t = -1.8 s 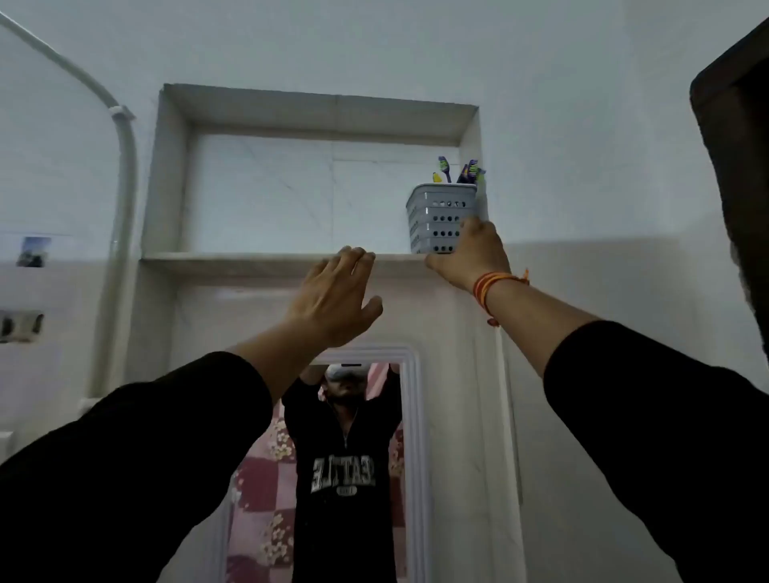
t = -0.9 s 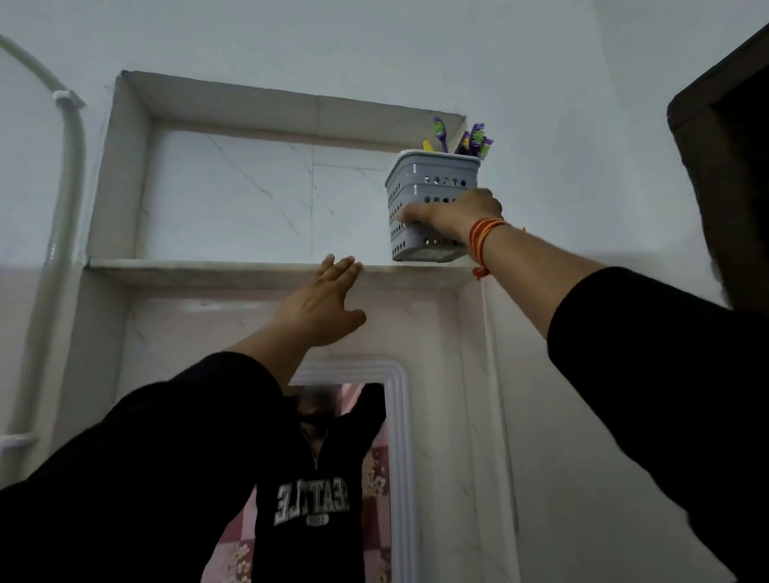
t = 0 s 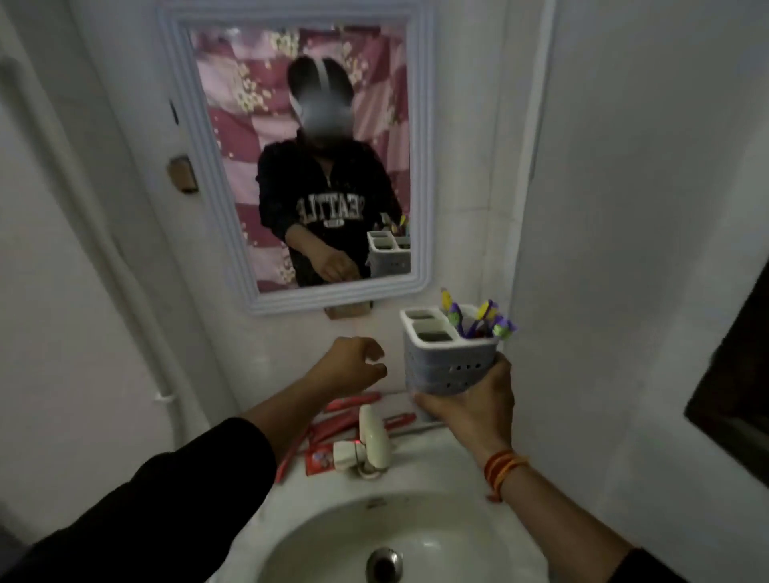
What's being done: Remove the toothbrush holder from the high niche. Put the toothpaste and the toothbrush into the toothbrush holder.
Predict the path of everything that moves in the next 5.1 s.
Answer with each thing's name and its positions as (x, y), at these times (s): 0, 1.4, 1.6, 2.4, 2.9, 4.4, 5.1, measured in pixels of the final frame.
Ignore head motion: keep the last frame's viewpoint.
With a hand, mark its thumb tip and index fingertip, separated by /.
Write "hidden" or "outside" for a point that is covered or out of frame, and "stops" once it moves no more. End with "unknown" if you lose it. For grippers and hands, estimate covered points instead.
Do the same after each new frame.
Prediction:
grey perforated toothbrush holder with brushes: (449, 355) (433, 436) stops
small red toothpaste tube: (398, 421) hidden hidden (444, 410) (436, 418) (450, 413) hidden
wide flattened red toothpaste tube: (329, 457) (329, 457) (329, 457) (329, 457) (329, 457) (420, 389) (440, 403)
red toothpaste tube with white cap: (334, 426) (334, 426) (334, 426) (334, 426) (334, 426) (334, 426) (361, 412)
right hand: (411, 399)/(473, 351) (419, 484)/(446, 455) (420, 484)/(445, 456) (423, 484)/(449, 436) (424, 486)/(445, 446) (420, 472)/(445, 436) (428, 486)/(444, 441)

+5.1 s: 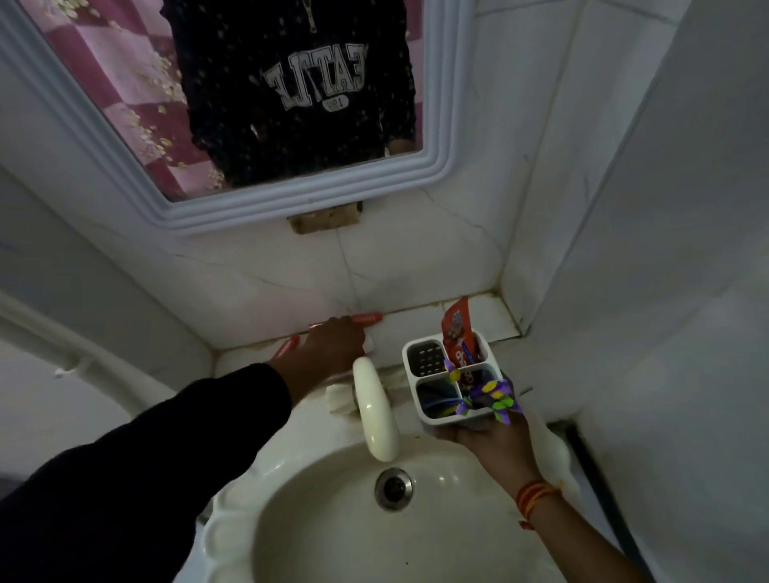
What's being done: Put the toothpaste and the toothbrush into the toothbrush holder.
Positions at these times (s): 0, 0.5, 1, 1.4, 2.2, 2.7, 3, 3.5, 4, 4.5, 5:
red toothpaste tube with white cap: (364, 357) (392, 357) (430, 389) (432, 390) (437, 398) stops
slim red toothpaste tube: (354, 320) (354, 320) (354, 320) (363, 327) (424, 396) (419, 406) (419, 405) (418, 405) (415, 407) (420, 403) (421, 403)
red toothpaste tube: (278, 399) (278, 399) (278, 399) hidden hidden (262, 410) (301, 365) (412, 369) hidden hidden hidden
thin red toothpaste tube: (257, 390) (257, 390) (257, 390) (257, 390) (257, 390) (257, 390) (257, 390) (270, 378) (284, 366) (297, 355) (416, 355)
left hand: (370, 348)/(373, 327) (420, 381)/(410, 348) (394, 317)/(386, 322) (348, 338)/(369, 312) (441, 376)/(426, 373) (290, 361)/(289, 367) (310, 367)/(309, 365) (416, 363)/(414, 346) (302, 340)/(289, 330) (302, 368)/(294, 361) (425, 334)/(417, 323)
right hand: (445, 439)/(464, 382) (434, 421)/(452, 381) (440, 415)/(455, 379) (449, 405)/(461, 375) (448, 416)/(454, 391) (429, 434)/(444, 391) (438, 438)/(448, 394) (433, 434)/(458, 389) (430, 440)/(453, 393) (442, 442)/(457, 393) (442, 442)/(460, 389)

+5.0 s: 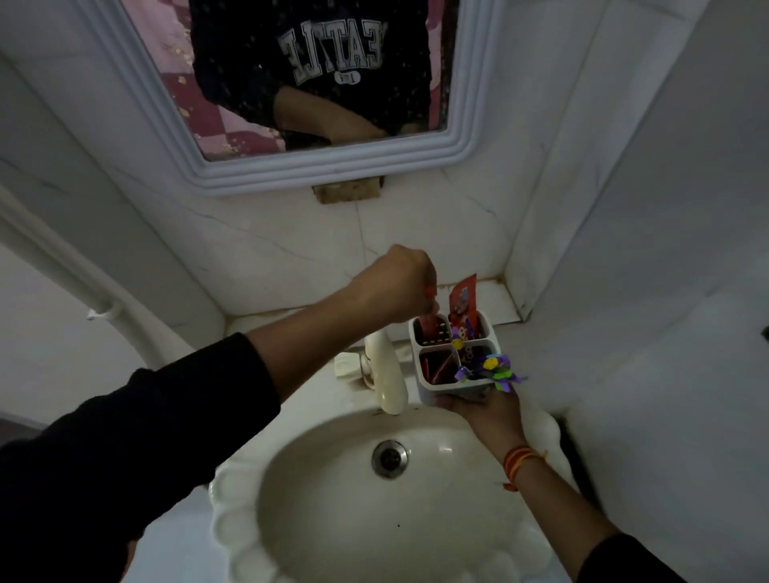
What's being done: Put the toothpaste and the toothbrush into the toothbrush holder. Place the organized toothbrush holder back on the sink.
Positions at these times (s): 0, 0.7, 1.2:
grey perforated toothbrush holder with brushes: (455, 357) (482, 298) (497, 291)
wide flattened red toothpaste tube: (464, 307) (489, 243) (506, 231)
red toothpaste tube with white cap: (441, 368) (469, 302) (482, 284)
thin red toothpaste tube: (429, 316) (467, 270) hidden
left hand: (434, 304)/(428, 295) (457, 258)/(447, 268) (476, 259)/(458, 268)
right hand: (441, 412)/(461, 365) (478, 334)/(497, 301) (498, 319)/(513, 300)

